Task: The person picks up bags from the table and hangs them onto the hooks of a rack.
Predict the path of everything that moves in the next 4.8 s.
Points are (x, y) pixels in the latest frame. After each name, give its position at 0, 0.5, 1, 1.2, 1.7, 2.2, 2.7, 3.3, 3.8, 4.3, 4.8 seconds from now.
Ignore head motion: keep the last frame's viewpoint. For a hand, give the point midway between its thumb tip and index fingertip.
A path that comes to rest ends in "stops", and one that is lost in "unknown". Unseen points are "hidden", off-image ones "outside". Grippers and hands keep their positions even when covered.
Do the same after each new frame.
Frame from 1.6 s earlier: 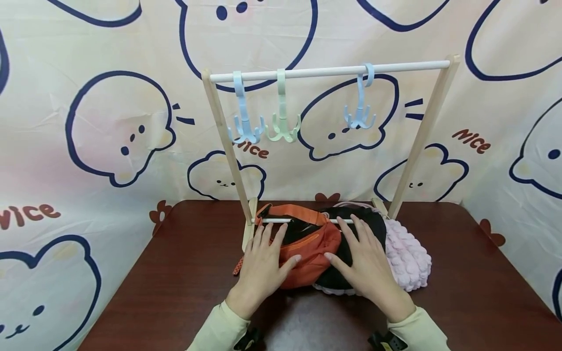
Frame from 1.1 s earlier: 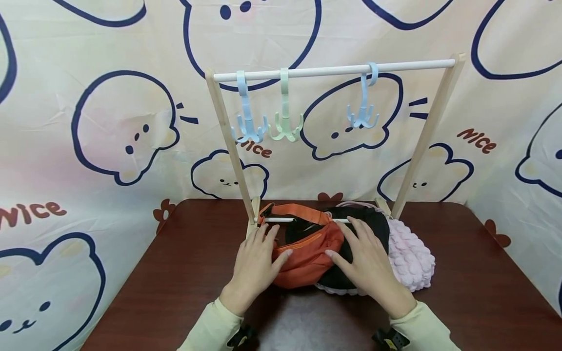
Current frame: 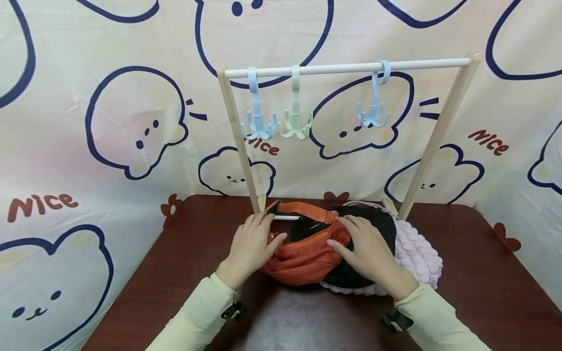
left hand: (274, 224) (273, 221) (272, 218) (273, 215) (275, 211) (278, 211) (277, 210) (274, 208) (274, 208) (273, 208) (270, 212)
right hand: (327, 229) (324, 226) (324, 223) (323, 221) (320, 218) (314, 218) (314, 217) (312, 213) (314, 210) (318, 214) (318, 215)

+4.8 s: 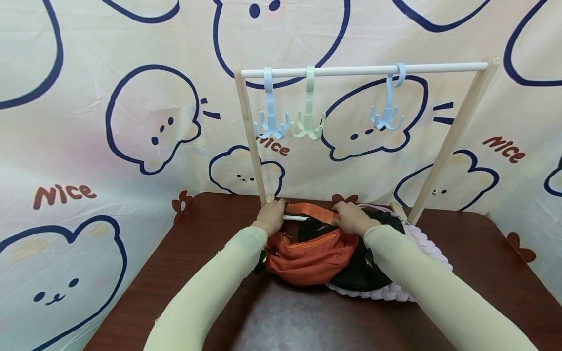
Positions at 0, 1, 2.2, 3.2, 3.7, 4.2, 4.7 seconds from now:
right hand: (326, 216) (323, 217) (327, 214) (333, 217) (335, 218) (337, 220) (338, 221)

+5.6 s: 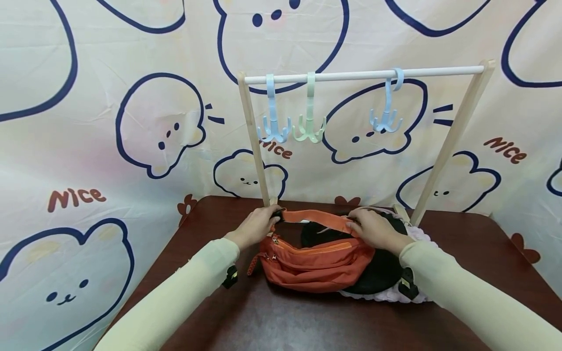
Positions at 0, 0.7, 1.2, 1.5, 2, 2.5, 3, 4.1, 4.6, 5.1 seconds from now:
orange waist bag: (315, 262) (313, 263) (313, 264) (312, 264) (311, 265) (310, 268) (309, 269) (308, 269) (306, 268) (304, 266)
left hand: (276, 215) (272, 220) (271, 221) (270, 222) (267, 221) (265, 216) (264, 214) (262, 212) (260, 210) (258, 206)
right hand: (341, 222) (340, 224) (340, 225) (340, 226) (338, 227) (336, 224) (335, 224) (333, 223) (332, 219) (330, 218)

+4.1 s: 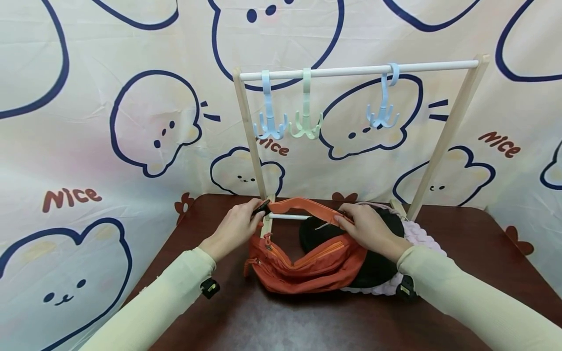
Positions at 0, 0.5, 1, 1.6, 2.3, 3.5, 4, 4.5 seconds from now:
orange waist bag: (306, 265) (304, 264) (302, 262) (301, 260) (299, 255) (296, 249) (293, 246) (292, 244)
left hand: (259, 209) (257, 207) (256, 203) (255, 199) (252, 192) (251, 185) (251, 180) (250, 175)
right hand: (331, 220) (330, 216) (327, 214) (326, 209) (325, 205) (324, 197) (322, 194) (323, 190)

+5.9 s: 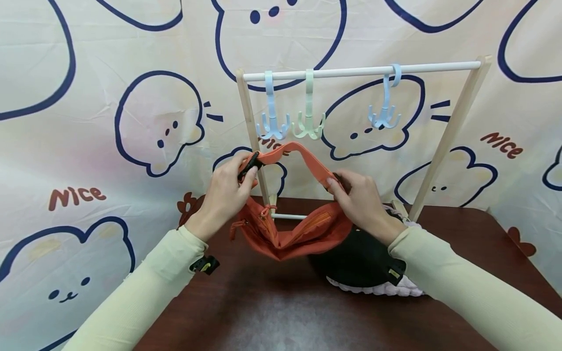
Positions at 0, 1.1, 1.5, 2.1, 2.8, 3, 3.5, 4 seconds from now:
orange waist bag: (291, 233) (287, 225) (285, 223) (280, 220) (279, 217) (278, 217) (278, 219) (279, 222)
left hand: (250, 162) (247, 146) (246, 141) (243, 137) (243, 133) (243, 132) (246, 137) (247, 143)
right hand: (322, 180) (319, 162) (315, 158) (312, 154) (306, 150) (304, 150) (303, 155) (305, 162)

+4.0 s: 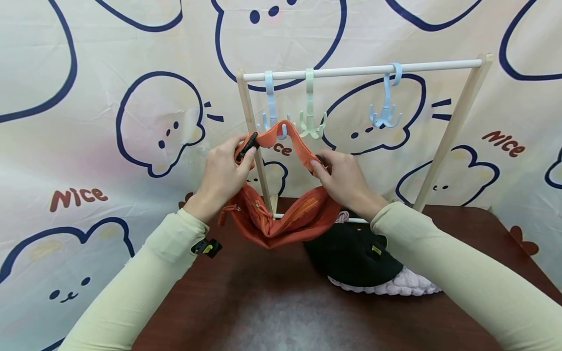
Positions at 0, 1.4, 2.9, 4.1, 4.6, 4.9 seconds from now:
left hand: (248, 143) (251, 153) (257, 158) stops
right hand: (305, 161) (302, 174) (296, 180) stops

